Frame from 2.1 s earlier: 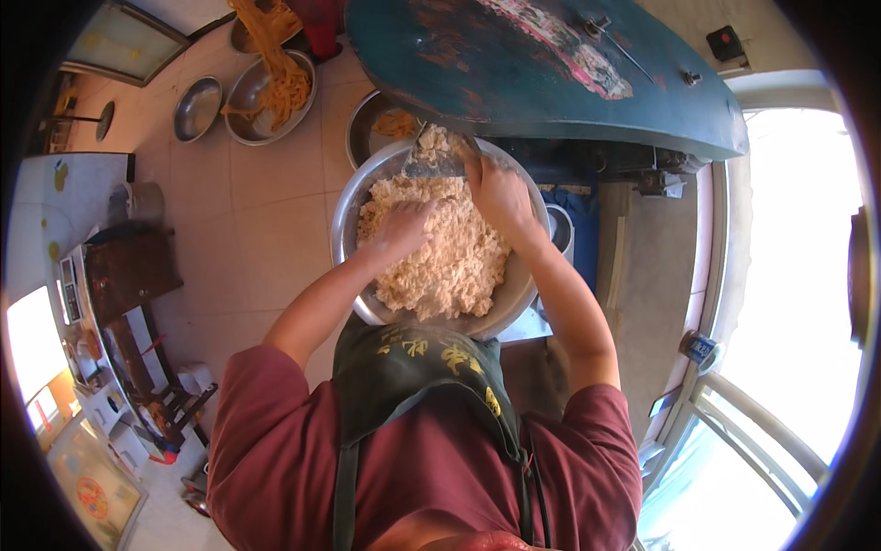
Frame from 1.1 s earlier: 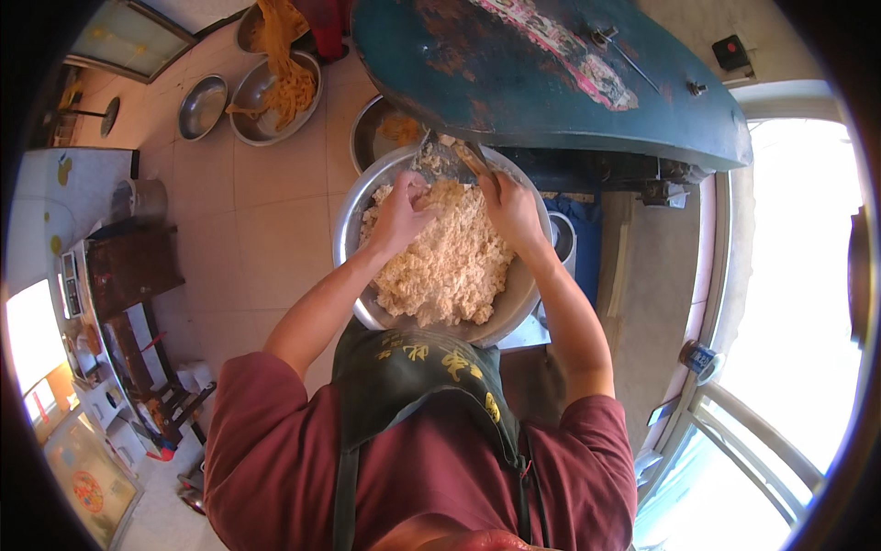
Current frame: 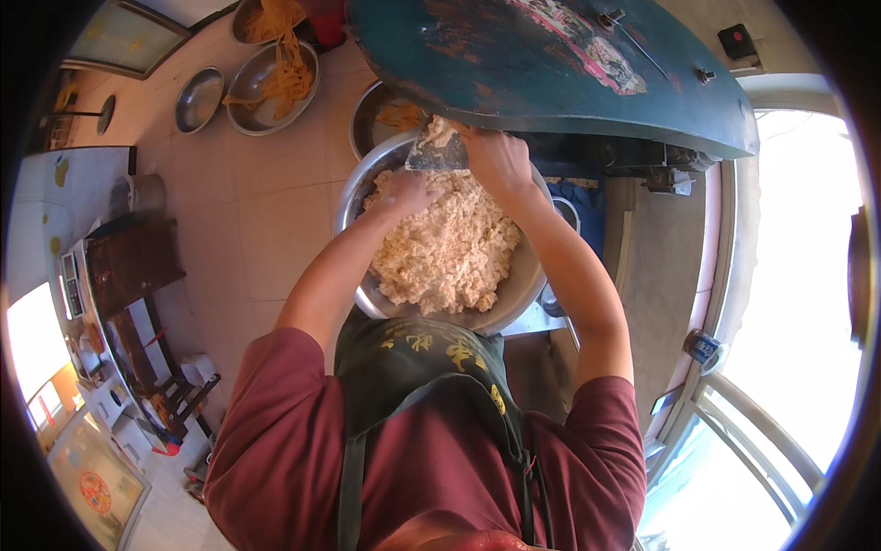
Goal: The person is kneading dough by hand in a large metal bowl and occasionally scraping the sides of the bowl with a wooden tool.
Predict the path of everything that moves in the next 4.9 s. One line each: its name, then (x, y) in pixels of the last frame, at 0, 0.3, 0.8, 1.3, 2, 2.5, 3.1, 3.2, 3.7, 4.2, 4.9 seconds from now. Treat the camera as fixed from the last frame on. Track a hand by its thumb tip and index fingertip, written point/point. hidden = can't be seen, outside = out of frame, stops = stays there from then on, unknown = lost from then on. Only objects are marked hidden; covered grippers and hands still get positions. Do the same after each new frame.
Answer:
wooden stick: (461, 131) (479, 150) (503, 182) (512, 199) (461, 144) (462, 143) (473, 129) (467, 136) (470, 126) (446, 153) (455, 142)
crumbly dough: (442, 242) (438, 240) (433, 227) (434, 229) stops
left hand: (430, 199)/(419, 176) (440, 265)/(444, 220) (478, 307)/(499, 283) (482, 277)/(486, 269) (453, 238)/(468, 213) (459, 232)/(465, 207) (440, 247)/(459, 230) (437, 235)/(453, 219) (447, 235)/(449, 234) (443, 241)/(450, 217) (455, 246)/(452, 213)
right hand: (470, 136)/(463, 124) (487, 163)/(496, 152) (512, 200)/(520, 194) (513, 213)/(520, 210) (466, 149)/(476, 159) (465, 154)/(481, 157) (473, 136)/(486, 136) (475, 154)/(488, 154) (473, 133)/(472, 115) (456, 158)/(461, 138) (460, 153)/(459, 134)

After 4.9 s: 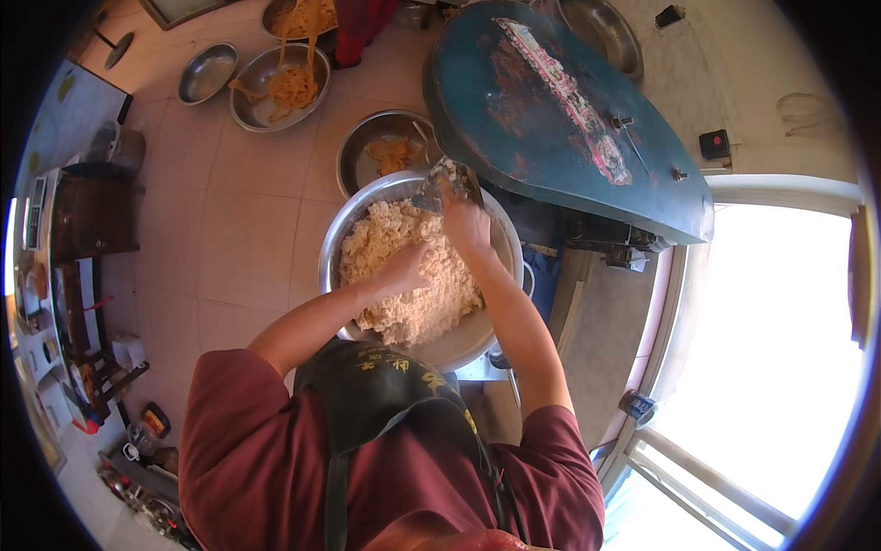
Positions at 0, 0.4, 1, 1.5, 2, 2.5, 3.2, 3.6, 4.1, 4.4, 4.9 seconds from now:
wooden stick: (447, 190) (459, 176) (465, 187) (499, 223) (476, 212) (455, 180) (459, 178) (443, 191) (474, 198) (464, 206) (477, 194)
crumbly dough: (410, 271) (416, 273) (428, 280) (403, 264) (405, 269) (410, 270) (407, 271) (408, 270) (419, 278) (419, 278) (412, 275)
left hand: (427, 284)/(430, 254) (430, 259)/(438, 242) (439, 218)/(449, 197) (471, 305)/(484, 286) (448, 312)/(459, 309) (434, 286)/(447, 280) (412, 278)/(424, 263) (408, 283)/(415, 272) (442, 202)/(462, 173) (438, 201)/(452, 169) (465, 269)/(470, 253)
right hand: (450, 201)/(452, 183) (452, 189)/(455, 177) (465, 186)/(468, 185) (507, 242)/(511, 240) (484, 229)/(490, 234) (455, 187)/(466, 193) (451, 188)/(464, 190) (445, 197)/(458, 204) (477, 212)/(485, 216) (471, 214)/(475, 213) (480, 202)/(485, 202)

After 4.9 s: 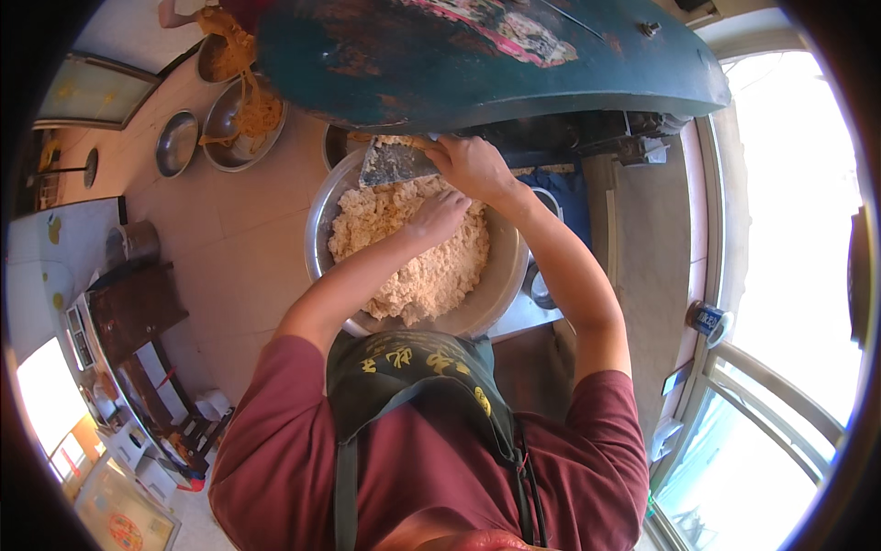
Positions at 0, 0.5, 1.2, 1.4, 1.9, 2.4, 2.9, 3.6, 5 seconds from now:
wooden stick: (427, 145) (429, 165) (414, 147) (411, 156) (410, 134) (421, 137) (419, 146) (417, 147) (439, 149)
left hand: (464, 222)/(465, 204) (473, 256)/(472, 250) (413, 279)/(432, 256) (419, 275)/(434, 254) (420, 270)/(430, 257) (413, 266)/(425, 248) (410, 257)/(423, 231) (403, 258)/(410, 232) (414, 177)/(394, 137)
right hand: (432, 151)/(441, 149) (444, 181)/(451, 173) (421, 155)/(431, 158) (419, 165)/(437, 166) (408, 146)/(424, 138) (427, 148)/(444, 151) (415, 154)/(428, 144) (417, 158)/(434, 150) (446, 159)/(459, 160)

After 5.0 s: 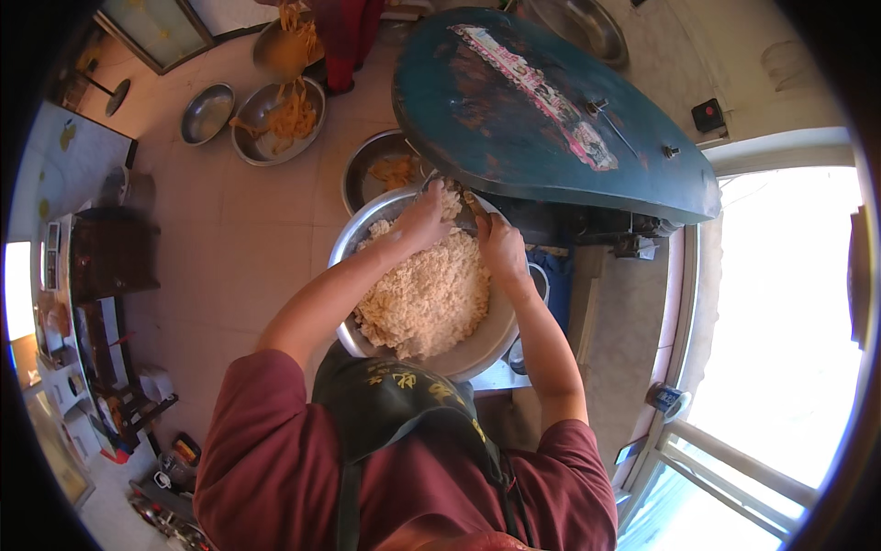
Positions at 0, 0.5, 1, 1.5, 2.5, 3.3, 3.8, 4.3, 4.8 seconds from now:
wooden stick: (475, 208) (466, 198) (459, 193) (453, 199) (453, 205) (455, 186) (453, 192) (452, 188) (458, 194)
left hand: (448, 226)/(440, 185) (434, 213)/(443, 186) (430, 217)/(442, 191) (380, 265)/(389, 244) (409, 295)/(423, 265) (388, 303)/(395, 286) (374, 309)/(376, 294) (371, 310)/(375, 285) (373, 304)/(378, 276)
right hand: (479, 218)/(488, 222) (463, 201)/(471, 207) (459, 199)/(469, 205) (455, 203)/(465, 205) (455, 205)/(465, 217) (455, 199)/(468, 196) (452, 207)/(464, 207) (453, 203)/(467, 204) (457, 203)/(469, 199)

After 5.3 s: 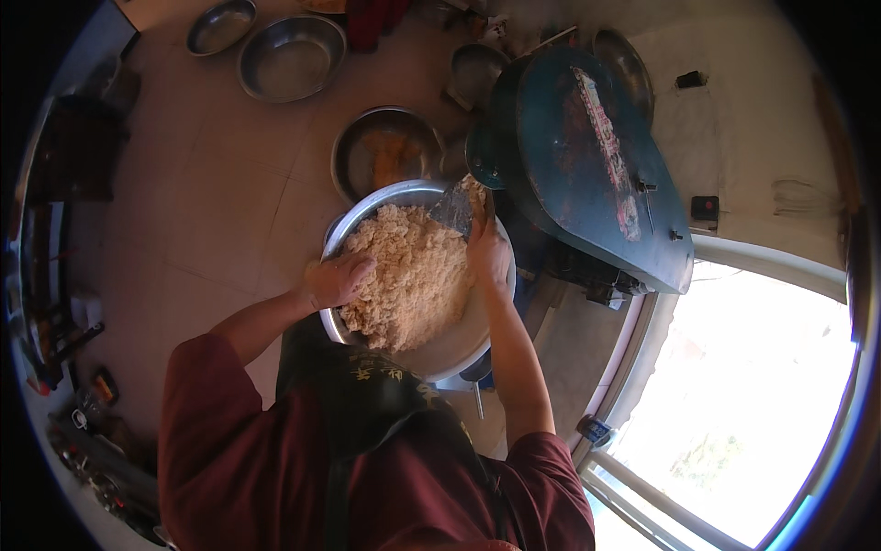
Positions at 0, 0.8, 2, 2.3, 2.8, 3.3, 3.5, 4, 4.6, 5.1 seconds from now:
wooden stick: (479, 220) (475, 196) (466, 211) (467, 203) (504, 253) (475, 295) (474, 292) (473, 292) (476, 237) (477, 198)
crumbly dough: (406, 277) (408, 275) (407, 276) (406, 280) (426, 286) (401, 265) (406, 269) (408, 271) (416, 285) (415, 278)
left hand: (358, 285)/(372, 259) (358, 288)/(373, 261) (352, 281)/(370, 261) (355, 280)/(371, 253) (449, 218)/(463, 200) (382, 345)/(406, 340) (371, 331)/(388, 337) (384, 325)/(393, 330) (410, 290)/(427, 277) (397, 282)/(409, 262)
right hand: (472, 209)/(485, 200) (469, 202)/(479, 207) (464, 209)/(471, 188) (467, 211)/(476, 210) (505, 266)/(507, 266) (470, 312)/(479, 307) (469, 312)/(478, 308) (469, 311)/(476, 309) (477, 258)/(482, 258) (475, 205)/(481, 209)

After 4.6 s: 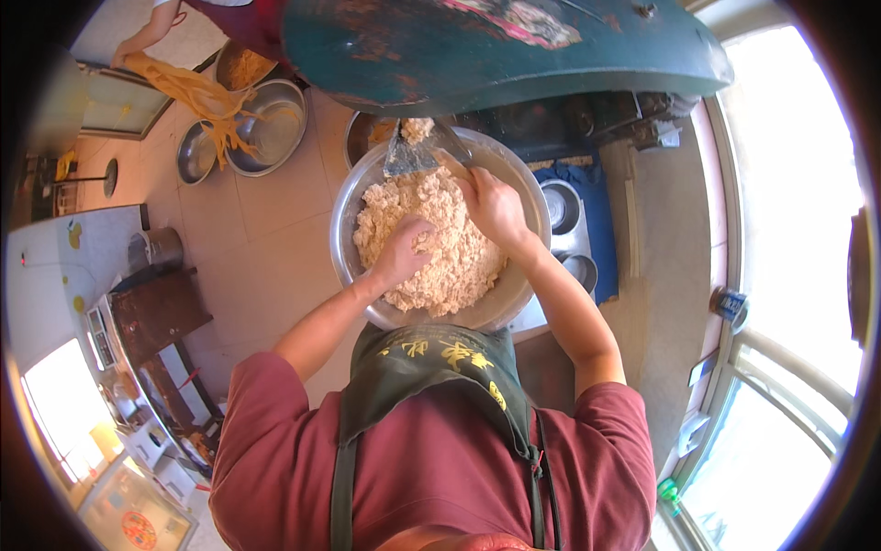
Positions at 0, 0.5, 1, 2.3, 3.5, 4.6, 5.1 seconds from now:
wooden stick: (453, 165) (439, 129) (443, 132) (446, 136) (443, 147) (526, 195) (486, 171)
left hand: (429, 251)/(434, 230) (418, 249)/(417, 225) (405, 246)/(410, 211) (412, 237)/(406, 204) (423, 160)/(423, 127) (467, 214)/(477, 185) (444, 215)/(457, 199)
right hand: (466, 184)/(475, 180) (440, 137)/(453, 135) (445, 142)/(458, 138) (448, 140)/(454, 133) (444, 147)/(454, 146) (532, 216)/(535, 211) (497, 187)/(502, 183)

